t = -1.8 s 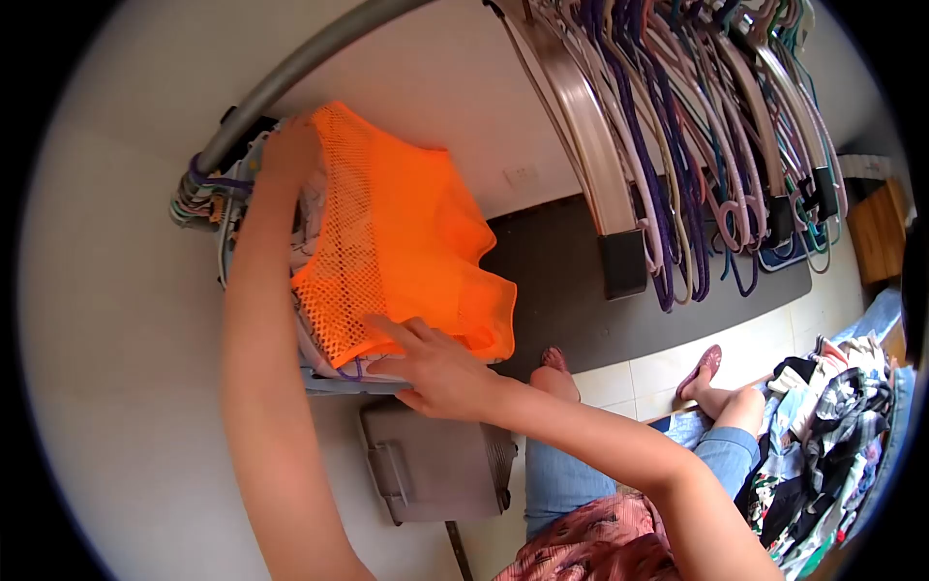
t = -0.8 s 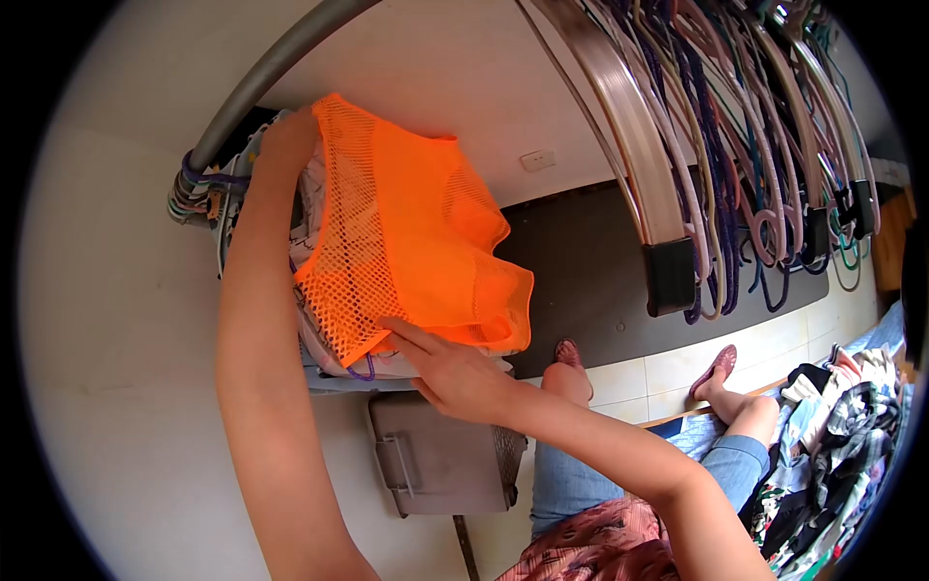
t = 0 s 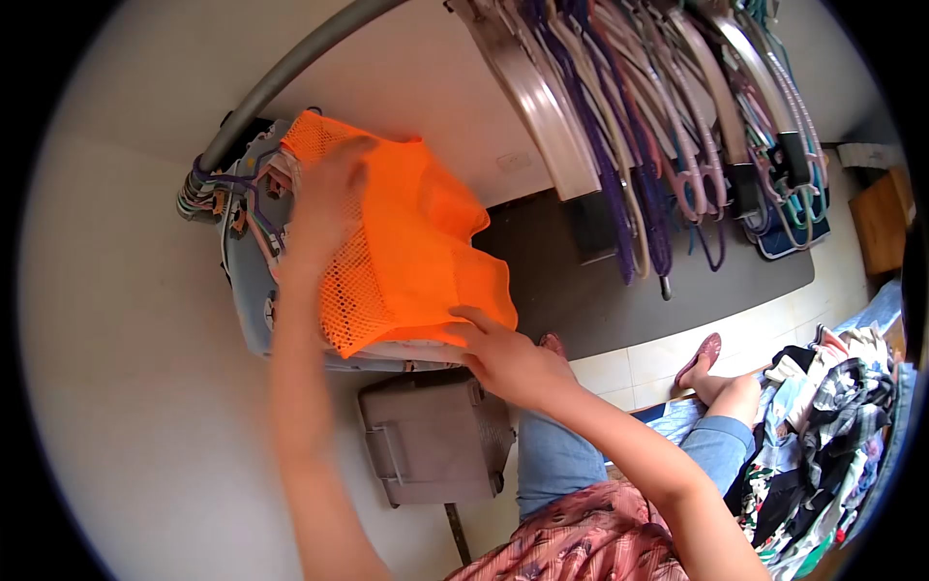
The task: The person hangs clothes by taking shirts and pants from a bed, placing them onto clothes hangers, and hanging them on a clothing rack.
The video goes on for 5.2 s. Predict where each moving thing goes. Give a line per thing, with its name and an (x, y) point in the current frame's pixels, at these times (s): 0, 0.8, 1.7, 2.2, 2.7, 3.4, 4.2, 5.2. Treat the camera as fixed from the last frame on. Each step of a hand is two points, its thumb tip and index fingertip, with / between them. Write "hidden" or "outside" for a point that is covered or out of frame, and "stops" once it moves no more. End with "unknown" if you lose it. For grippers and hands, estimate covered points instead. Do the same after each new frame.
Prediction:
orange mesh top: (402, 240) (385, 260) (385, 260) (399, 242) (395, 236) (402, 239) stops
rose-gold metal hanger with black tips: (540, 109) (539, 96) (696, 355) (711, 330) (708, 342) (785, 410) (836, 511) (813, 543)
black and white plaid shirt: (842, 407) (842, 407) (842, 407) (842, 407) (842, 407) (842, 407) (842, 407) (808, 462)
left hand: (363, 169)/(370, 142) (606, 209)/(587, 157) (602, 456)/(600, 443) (304, 268)/(301, 262) (292, 253)/(274, 248) (736, 460)/(750, 435) (795, 487)/(809, 477) (772, 510)/(784, 499)
right hand: (474, 360)/(454, 330) (628, 367)/(618, 351) (657, 469)/(657, 451) (663, 463)/(666, 457) (668, 464)/(676, 468) (734, 493)/(733, 495) (794, 530)/(798, 518) (795, 521)/(806, 506)

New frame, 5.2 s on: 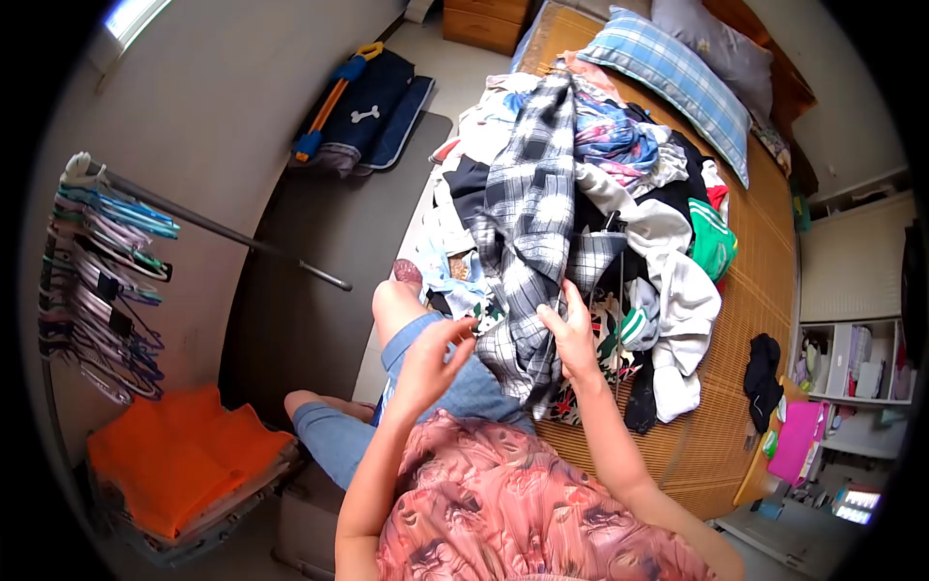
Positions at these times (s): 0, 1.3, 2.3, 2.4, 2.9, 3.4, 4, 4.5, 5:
black and white plaid shirt: (530, 240) (507, 276) (483, 268) (484, 272) (478, 278) (391, 345) (411, 305) (419, 347) (417, 293)
left hand: (472, 346)/(476, 321) (462, 365)/(445, 312) (423, 334)/(373, 295) (432, 358)/(399, 314) (380, 324)/(377, 301) (311, 459)/(306, 426) (319, 363)/(300, 341) (322, 380)/(308, 349) (221, 315)/(221, 282)
right hand: (539, 307)/(551, 275) (529, 352)/(526, 331) (488, 283)/(479, 261) (530, 252)/(522, 237) (576, 289)/(577, 268) (454, 340)/(446, 252) (514, 358)/(501, 325) (468, 375)/(463, 336) (666, 255)/(663, 251)

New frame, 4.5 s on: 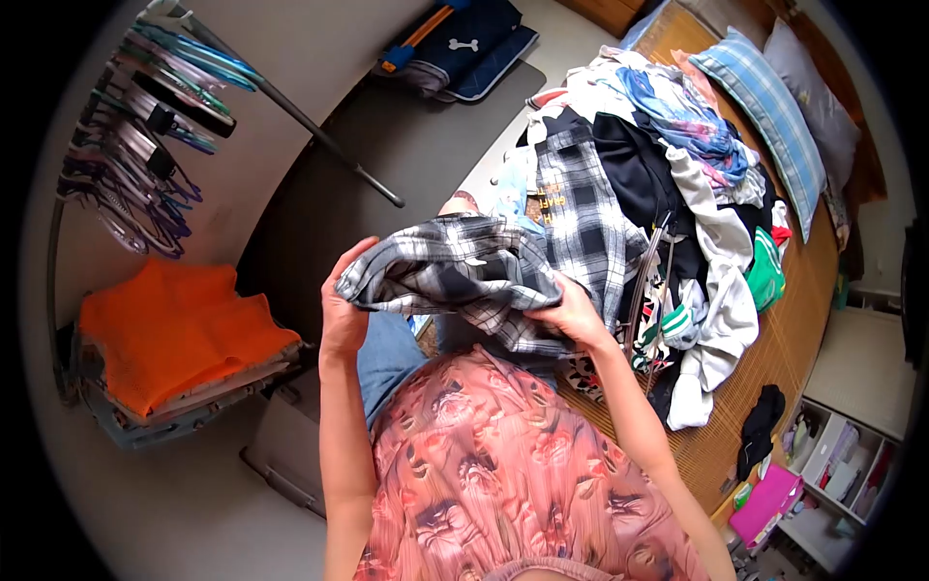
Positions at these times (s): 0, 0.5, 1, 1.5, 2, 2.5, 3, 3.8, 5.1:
rose-gold metal hanger with black tips: (643, 298) (643, 298) (643, 298) (651, 286) (657, 274) (679, 267) (617, 222) (648, 226) (654, 263)
black and white plaid shirt: (486, 269) (557, 200) (528, 263) (530, 247) (529, 240) (537, 251) (509, 255) (529, 260) (551, 289)
left hand: (378, 272)/(371, 235) (316, 145)/(327, 112) (447, 226)/(456, 196) (534, 297)/(543, 288) (625, 210)/(634, 176) (477, 158)/(487, 170) (414, 229)/(387, 201) (458, 231)/(447, 226) (469, 253)/(461, 242)
right hand: (525, 313)/(529, 273) (767, 247)/(767, 242) (649, 281)/(660, 256) (621, 324)/(644, 304) (631, 308)/(637, 298) (647, 300)/(643, 294) (598, 262)/(624, 234) (628, 255)/(635, 256) (651, 303)/(660, 290)

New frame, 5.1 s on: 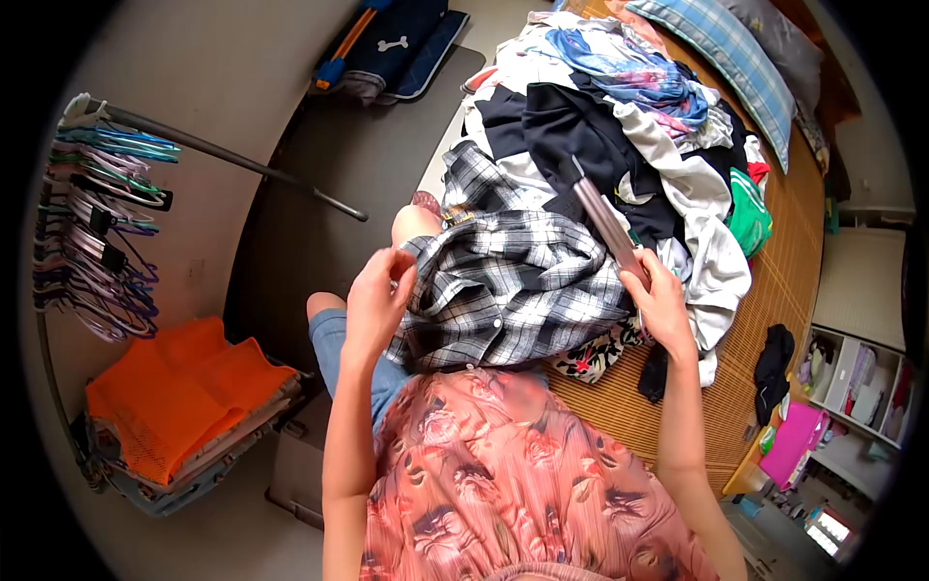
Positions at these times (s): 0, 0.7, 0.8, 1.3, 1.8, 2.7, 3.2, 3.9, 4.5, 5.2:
rose-gold metal hanger with black tips: (613, 240) (609, 203) (579, 204) (487, 296) (593, 304) (511, 341) (498, 347) (462, 319) (445, 319) (415, 332)
black and white plaid shirt: (508, 288) (497, 276) (495, 275) (465, 275) (450, 290) (435, 293) (428, 302) (432, 290) (403, 294) (418, 297)
left hand: (415, 270)/(406, 260) (386, 237)/(382, 230) (397, 246)/(391, 239) (460, 284)/(456, 263) (333, 306)/(315, 275) (370, 340)/(361, 340) (408, 376)/(398, 342) (406, 336)/(398, 322) (418, 364)/(409, 357) (395, 354)/(371, 323)
right hand: (621, 280)/(630, 263) (620, 244)/(623, 217) (618, 244)/(615, 216) (514, 300)/(493, 289) (546, 288)/(521, 270) (488, 329)/(469, 321) (461, 341)/(448, 335) (488, 327)/(457, 298) (472, 323)/(447, 287) (434, 343)/(404, 313)

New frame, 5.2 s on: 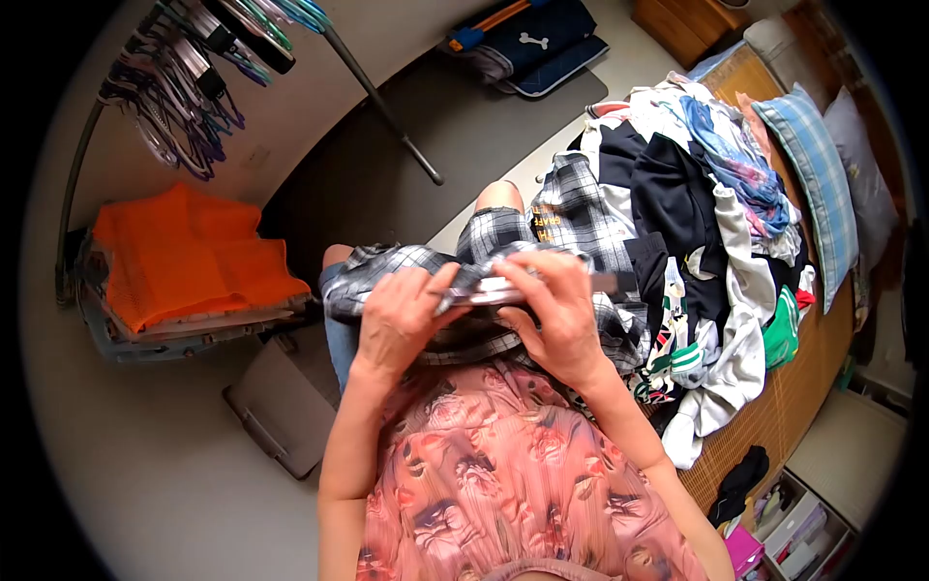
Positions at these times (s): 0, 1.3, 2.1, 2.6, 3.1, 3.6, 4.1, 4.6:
rose-gold metal hanger with black tips: (493, 290) (204, 242) (249, 234) (281, 226) (251, 208) (242, 174) (271, 205) (328, 291)
black and white plaid shirt: (508, 261) (235, 270) (280, 230) (291, 233) (269, 225) (264, 217) (276, 223) (329, 251)
left hand: (454, 306)/(451, 265) (172, 304)/(175, 305) (224, 262)/(209, 241) (279, 242)/(263, 217) (244, 230)/(225, 208) (263, 180)/(244, 158) (256, 244)/(246, 219) (325, 282)/(325, 260)
right hand: (509, 308)/(504, 265) (328, 197)/(311, 175) (393, 139)/(400, 127) (331, 108)/(355, 118) (334, 124)/(340, 107) (269, 167)/(252, 123) (291, 162)/(288, 158) (356, 295)/(341, 291)

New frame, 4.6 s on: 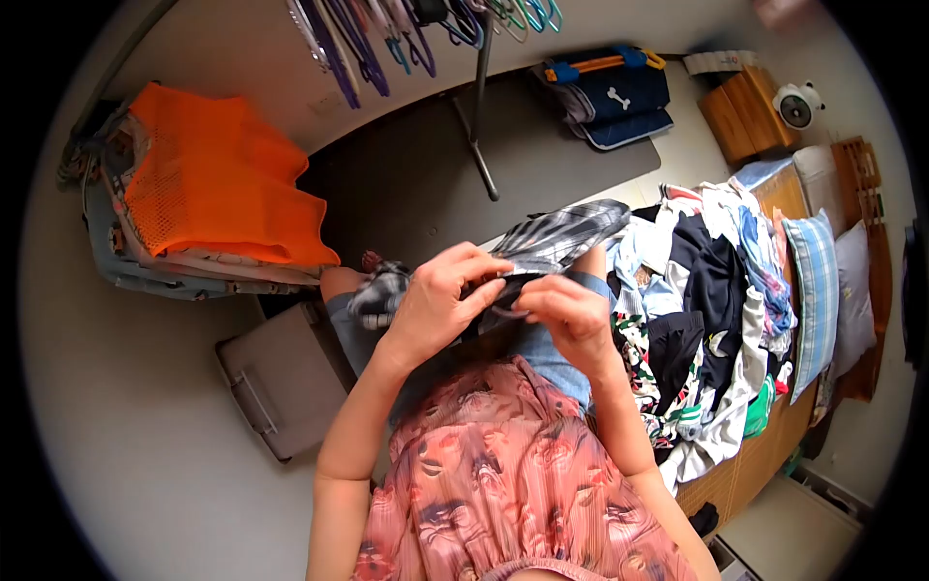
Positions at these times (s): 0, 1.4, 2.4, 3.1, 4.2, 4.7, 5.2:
rose-gold metal hanger with black tips: (501, 298) (400, 263) (370, 214) (401, 210) (430, 234) (394, 190) (360, 152)
black and white plaid shirt: (515, 259) (479, 226) (488, 221) (460, 220) (414, 259) (405, 231) (377, 216)
left hand: (500, 288)/(506, 265) (370, 261)/(365, 248) (380, 225)/(370, 175) (392, 222)/(400, 183) (421, 236)/(427, 204) (350, 194)/(348, 157) (337, 155)/(325, 125)
right hand: (529, 310)/(522, 303) (615, 171)/(602, 162) (603, 199)/(599, 171) (569, 203)/(568, 171) (445, 201)/(452, 197) (412, 130)/(418, 133) (446, 201)/(414, 147)

